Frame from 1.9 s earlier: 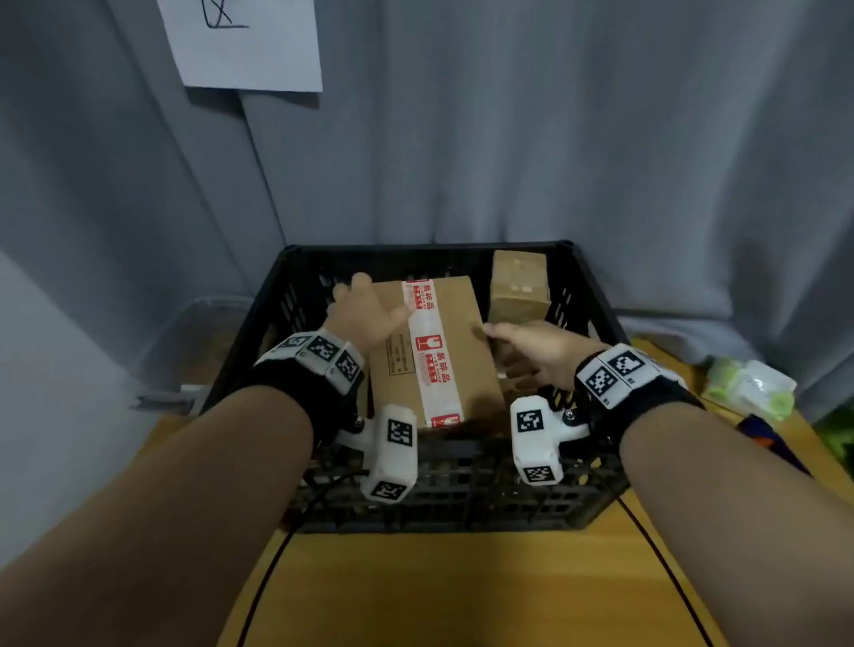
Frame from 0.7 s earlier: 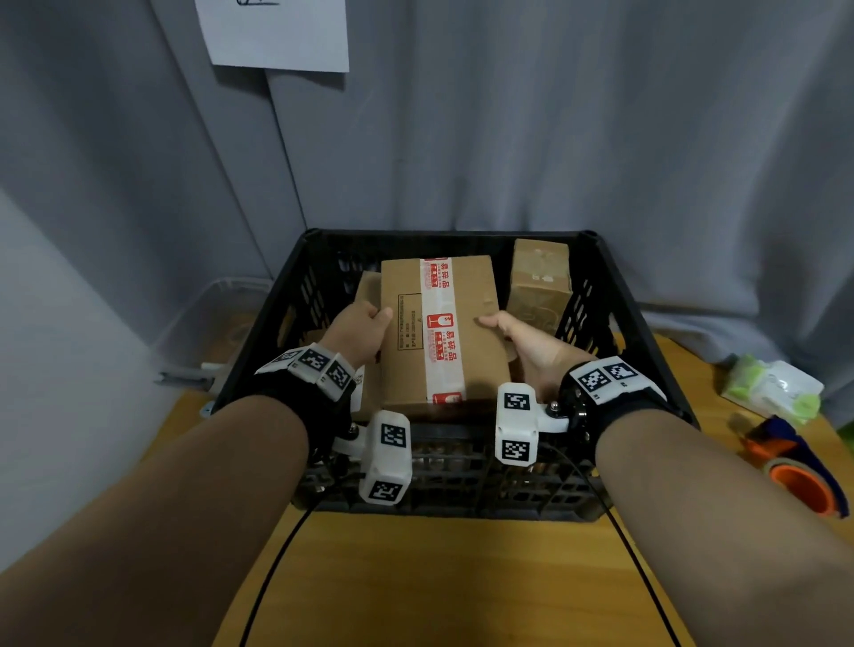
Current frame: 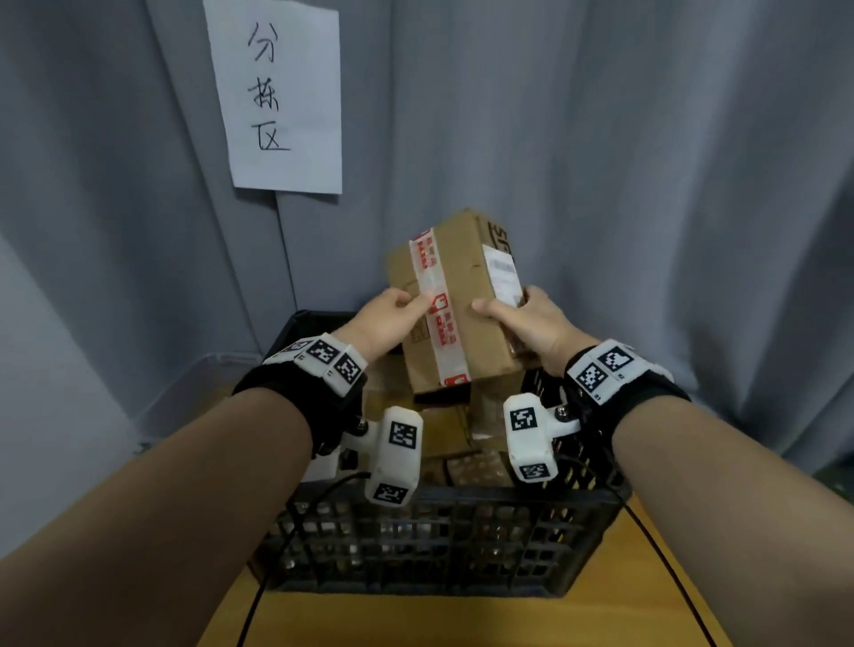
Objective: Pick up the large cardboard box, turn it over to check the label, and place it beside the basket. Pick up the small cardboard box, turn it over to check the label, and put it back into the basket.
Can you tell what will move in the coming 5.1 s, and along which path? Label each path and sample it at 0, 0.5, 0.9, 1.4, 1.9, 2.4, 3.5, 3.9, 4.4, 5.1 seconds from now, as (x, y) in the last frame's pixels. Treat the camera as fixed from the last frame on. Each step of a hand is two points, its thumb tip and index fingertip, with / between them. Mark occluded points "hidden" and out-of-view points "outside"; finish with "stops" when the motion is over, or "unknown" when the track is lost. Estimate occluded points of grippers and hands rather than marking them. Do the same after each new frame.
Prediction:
large SF cardboard box with red-white tape: (458, 302) (421, 296) (413, 305) (423, 309) (458, 284) (479, 306) (303, 363) (277, 339) (299, 348) (299, 348)
small cardboard box with pale yellowish label: (478, 367) (478, 367) (478, 367) (478, 367) (478, 367) (478, 367) (478, 367) (478, 367) (478, 367) (506, 327)
left hand: (436, 286)/(426, 305) (451, 265)/(377, 268) (438, 264)/(323, 271) (424, 260)/(326, 268) (425, 275)/(354, 252) (431, 348)/(431, 252) (332, 354)/(278, 327) (369, 325)/(343, 302) (442, 348)/(435, 340) (440, 366)/(435, 363)
right hand: (466, 300)/(497, 295) (439, 343)/(457, 272) (443, 330)/(425, 277) (434, 319)/(476, 274) (514, 257)/(488, 280) (541, 259)/(517, 298) (349, 327)/(357, 307) (418, 323)/(423, 311) (505, 356)/(533, 337) (490, 372)/(532, 335)

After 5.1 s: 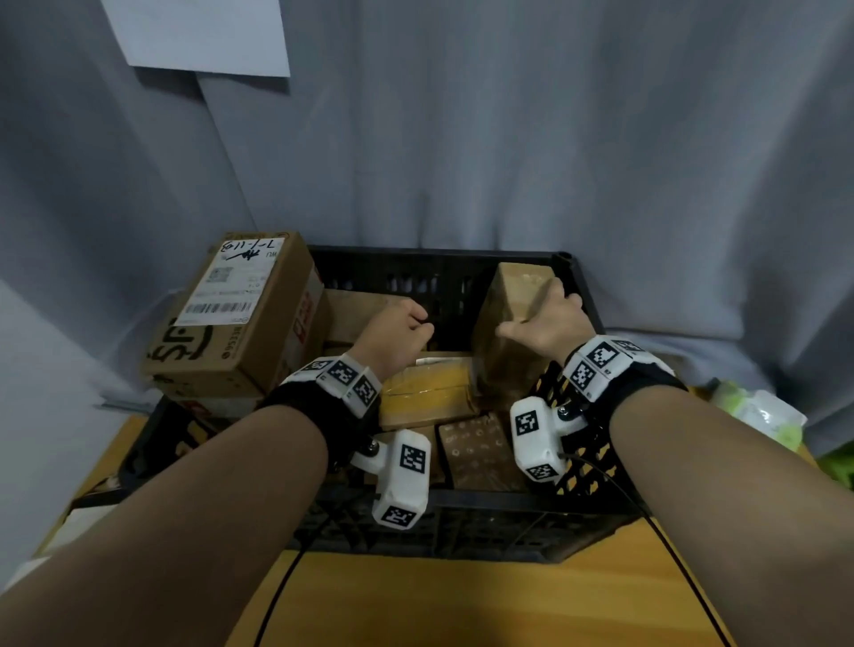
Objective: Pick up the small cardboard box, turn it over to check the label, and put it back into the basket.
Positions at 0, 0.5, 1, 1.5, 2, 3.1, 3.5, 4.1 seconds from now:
small cardboard box with pale yellowish label: (514, 324) (522, 278) (439, 289) (407, 286) (421, 287) (506, 292) (509, 287) (466, 315)
small cardboard box with yellow tape: (427, 391) (427, 391) (427, 391) (427, 391) (427, 391) (447, 391) (439, 381) (383, 296)
left hand: (431, 322)/(426, 316) (438, 286)/(438, 308) (411, 198)/(427, 273) (388, 267)/(376, 242) (400, 309)/(407, 204) (457, 417)/(449, 353) (443, 398)/(433, 353) (387, 260)/(361, 265)
right hand: (494, 329)/(552, 280) (530, 275)/(579, 224) (473, 337)/(461, 224) (472, 257)/(474, 250) (491, 252)/(548, 205) (535, 277)/(598, 250) (541, 272)/(598, 248) (493, 285)/(531, 273)

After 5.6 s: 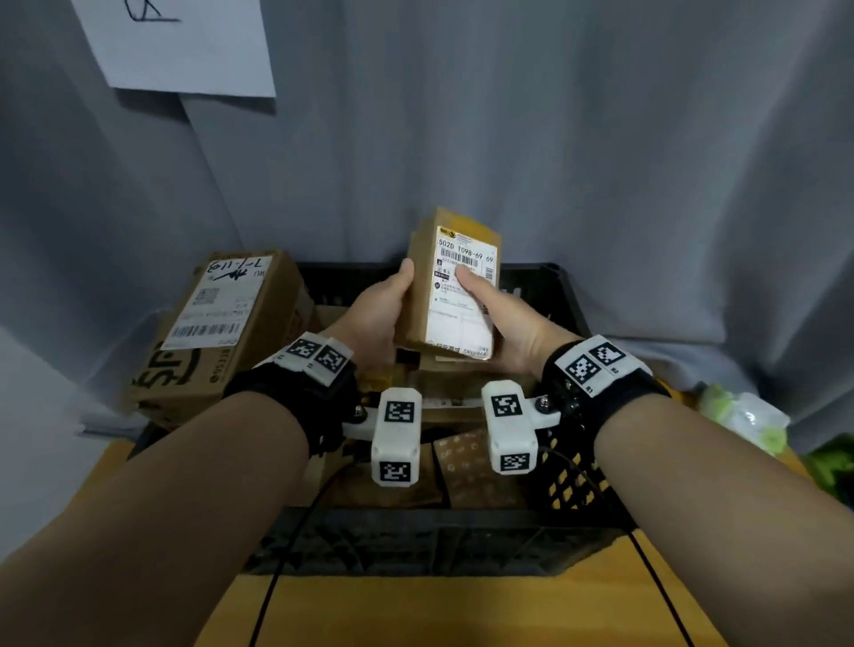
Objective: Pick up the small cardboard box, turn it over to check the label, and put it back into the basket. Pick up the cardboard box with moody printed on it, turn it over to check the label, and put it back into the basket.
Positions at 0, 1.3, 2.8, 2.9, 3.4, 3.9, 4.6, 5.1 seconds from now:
small cardboard box with yellow tape: (451, 285) (486, 279) (504, 322) stops
moody cardboard box with dotted side: (474, 467) (474, 467) (474, 467) (474, 467) (474, 467) (463, 452) (473, 316) (474, 305)
left hand: (414, 264)/(436, 280) (433, 271)/(436, 284) (451, 335)/(446, 329) (443, 343)/(440, 340) (446, 397)/(434, 403) (461, 415)/(451, 421) (419, 285)/(425, 318) (431, 255)/(408, 295)
right hand: (452, 274)/(438, 291) (541, 277)/(545, 263) (497, 329)/(498, 320) (483, 347)/(487, 344) (472, 415)/(486, 417) (473, 422)/(474, 420) (547, 290)/(544, 294) (532, 269)/(517, 292)

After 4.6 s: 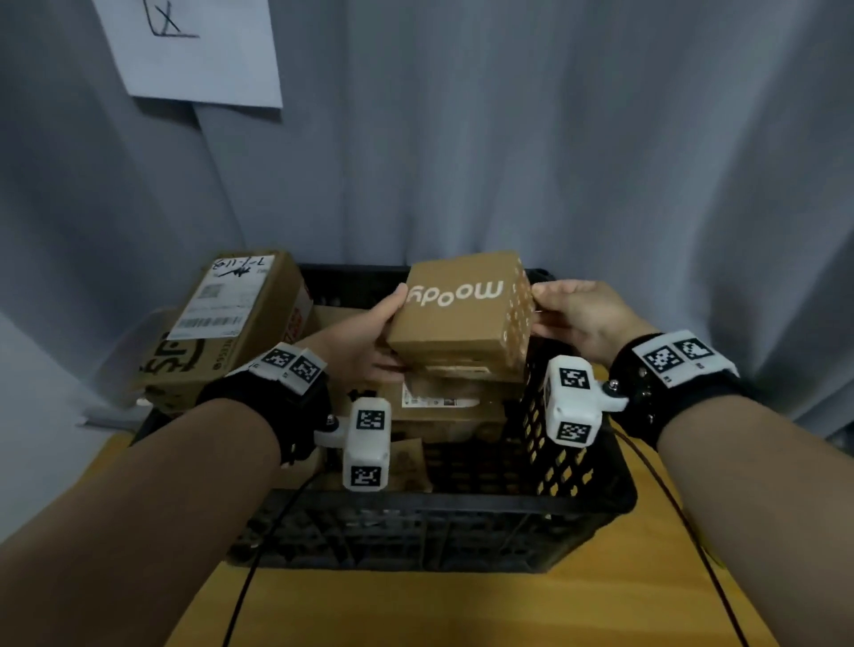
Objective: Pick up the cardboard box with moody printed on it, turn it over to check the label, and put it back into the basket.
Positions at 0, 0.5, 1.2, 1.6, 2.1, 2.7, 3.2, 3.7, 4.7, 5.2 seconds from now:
moody cardboard box with dotted side: (462, 312) (463, 302) (460, 298) (450, 289) (462, 297) (469, 321) (470, 344) (503, 408) (501, 442) (482, 459)
left hand: (412, 284)/(418, 317) (424, 256)/(402, 295) (392, 243)/(412, 282) (403, 280)/(402, 259) (406, 275)/(408, 246) (432, 275)/(423, 280) (456, 323)/(440, 310) (490, 381)/(465, 375) (484, 435)/(477, 434) (466, 426)/(464, 425)
right hand: (534, 292)/(530, 296) (520, 272)/(506, 293) (485, 350)/(502, 252) (502, 268)/(490, 279) (473, 302)/(480, 286) (473, 326)/(480, 273) (476, 319)/(470, 278) (578, 317)/(572, 298) (580, 327)/(575, 313) (574, 324)/(566, 311)

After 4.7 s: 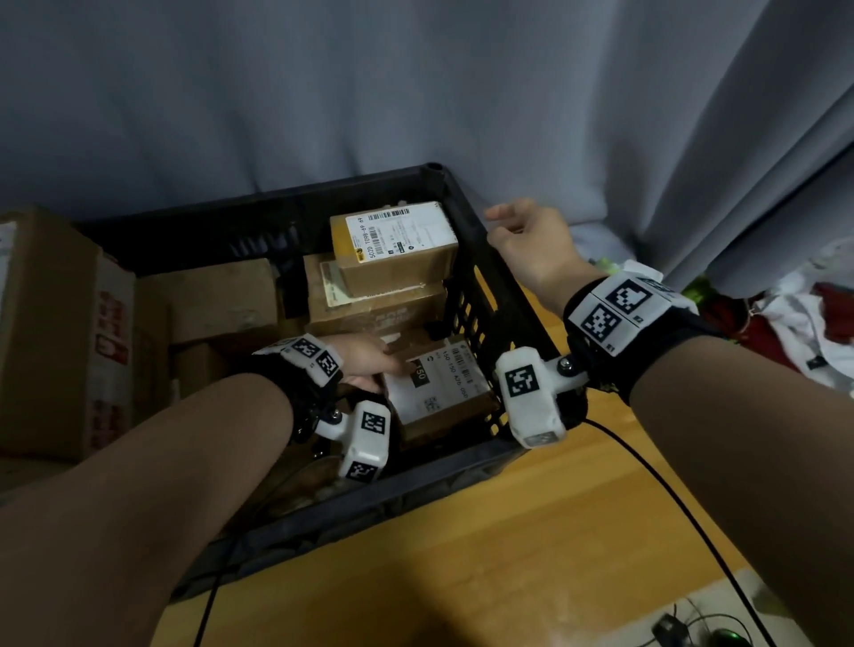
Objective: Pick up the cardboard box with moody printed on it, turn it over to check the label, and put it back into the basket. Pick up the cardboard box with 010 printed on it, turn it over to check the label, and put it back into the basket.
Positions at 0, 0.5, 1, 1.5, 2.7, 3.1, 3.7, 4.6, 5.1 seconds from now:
moody cardboard box with dotted side: (436, 387) (416, 417) stops
cardboard box with 010 label: (329, 460) (329, 460) (329, 460) (329, 460) (316, 434) (327, 417) (331, 352) (338, 337) (336, 129)
left hand: (414, 373)/(407, 373) (393, 367)/(390, 368) (325, 272)/(330, 282) (260, 325)/(255, 316) (241, 347)/(240, 342) (235, 359)/(226, 363) (311, 340)/(268, 275) (299, 268)/(291, 223) (180, 90)/(116, 99)
right hand: (493, 228)/(484, 212) (486, 225)/(474, 212) (380, 216)/(365, 204) (317, 311)/(319, 318) (337, 420)/(283, 365) (301, 367)/(257, 290) (305, 251)/(285, 136) (349, 201)/(351, 155) (418, 131)/(440, 133)

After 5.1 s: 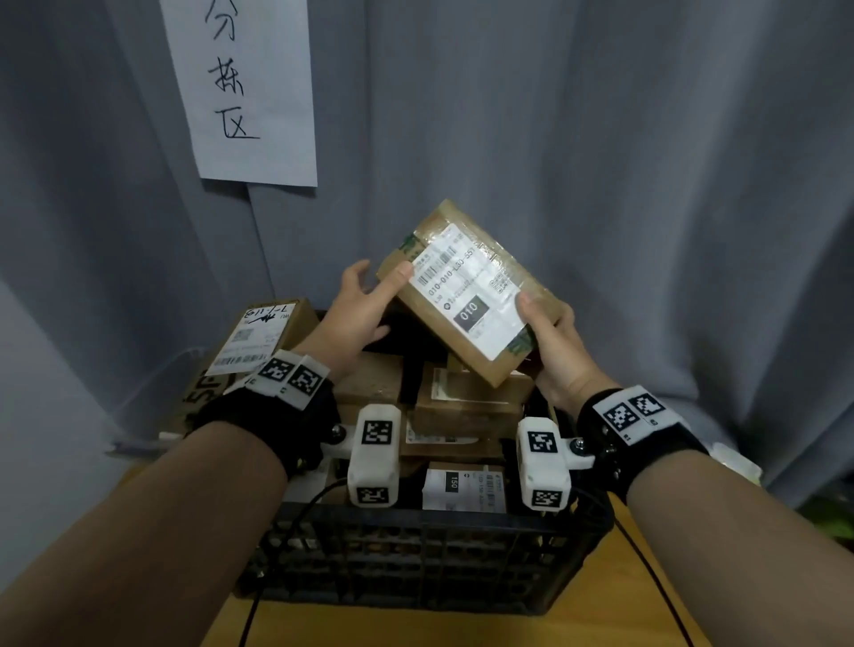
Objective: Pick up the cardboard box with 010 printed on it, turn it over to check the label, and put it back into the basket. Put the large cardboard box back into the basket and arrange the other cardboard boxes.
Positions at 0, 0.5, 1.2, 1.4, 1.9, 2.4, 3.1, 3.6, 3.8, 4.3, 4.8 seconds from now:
large SF cardboard box with red-white tape: (254, 350) (254, 350) (254, 350) (254, 350) (254, 350) (254, 350) (248, 350) (339, 345) (395, 358) (478, 410) (487, 401)
cardboard box with 010 label: (470, 292) (463, 384) (470, 451) (488, 472) (480, 474) stops
left hand: (409, 265)/(375, 261) (427, 340)/(431, 356) (448, 412)/(427, 436) (448, 450)/(435, 451) (454, 444)/(437, 445) (400, 374)/(398, 377) (338, 327)/(321, 300) (368, 345)/(337, 285) (421, 380)/(434, 303) (488, 428)/(507, 347) (447, 367)/(431, 338)
right hand: (513, 298)/(529, 301) (506, 362)/(508, 363) (533, 366)/(526, 368) (548, 362)/(540, 360) (522, 358)/(514, 357) (438, 354)/(433, 353) (369, 357)/(372, 338) (408, 348)/(425, 310) (455, 363)/(473, 277) (506, 430)/(508, 337) (494, 400)/(515, 337)

